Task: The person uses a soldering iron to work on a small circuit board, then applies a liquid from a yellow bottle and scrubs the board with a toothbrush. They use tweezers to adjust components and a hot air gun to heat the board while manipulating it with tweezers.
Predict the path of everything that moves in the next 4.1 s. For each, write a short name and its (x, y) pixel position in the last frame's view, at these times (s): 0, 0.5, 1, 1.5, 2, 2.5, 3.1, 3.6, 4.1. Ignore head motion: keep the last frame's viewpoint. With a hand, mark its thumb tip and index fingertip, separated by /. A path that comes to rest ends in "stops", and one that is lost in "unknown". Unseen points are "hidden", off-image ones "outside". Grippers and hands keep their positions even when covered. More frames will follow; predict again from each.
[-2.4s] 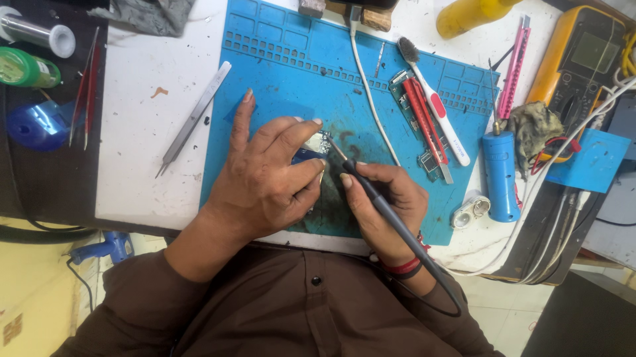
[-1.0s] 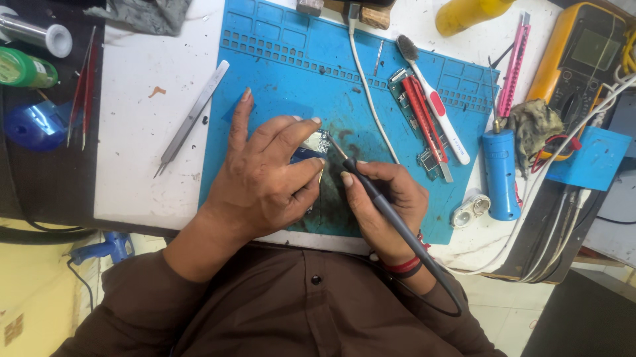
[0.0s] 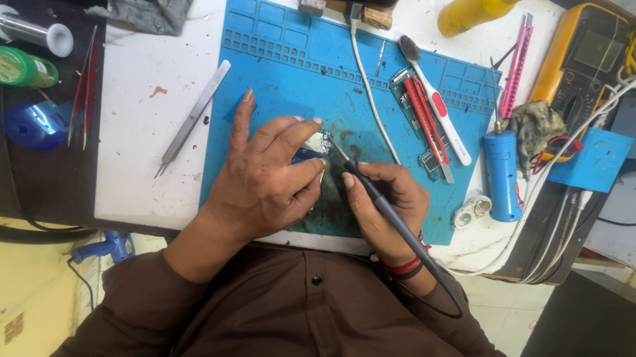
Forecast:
gray soldering iron: (381, 201) (380, 203) (381, 200) (385, 205) (384, 208) (385, 209) (386, 209) (410, 210) (412, 199)
left hand: (320, 175)/(315, 169) (320, 173)/(315, 169) (320, 173)/(315, 169) (320, 175)/(315, 169) (321, 173)/(316, 169) (319, 174)/(314, 170) (321, 173)/(316, 167) (324, 195)/(304, 153) (305, 188)/(310, 150)
right hand: (350, 177)/(362, 166) (351, 177)/(362, 168) (353, 176)/(364, 167) (358, 179)/(367, 173) (355, 181)/(365, 176) (355, 182)/(366, 177) (357, 183)/(367, 178) (382, 174)/(390, 174) (385, 158)/(389, 161)

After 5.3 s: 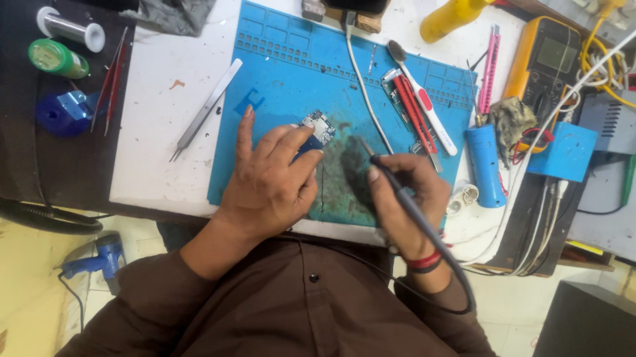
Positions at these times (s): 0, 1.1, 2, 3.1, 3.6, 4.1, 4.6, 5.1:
gray soldering iron: (403, 196) (376, 201) stops
right hand: (377, 170)/(384, 160) (347, 178)/(358, 172) (345, 179)/(354, 173) (347, 177)/(356, 172) stops

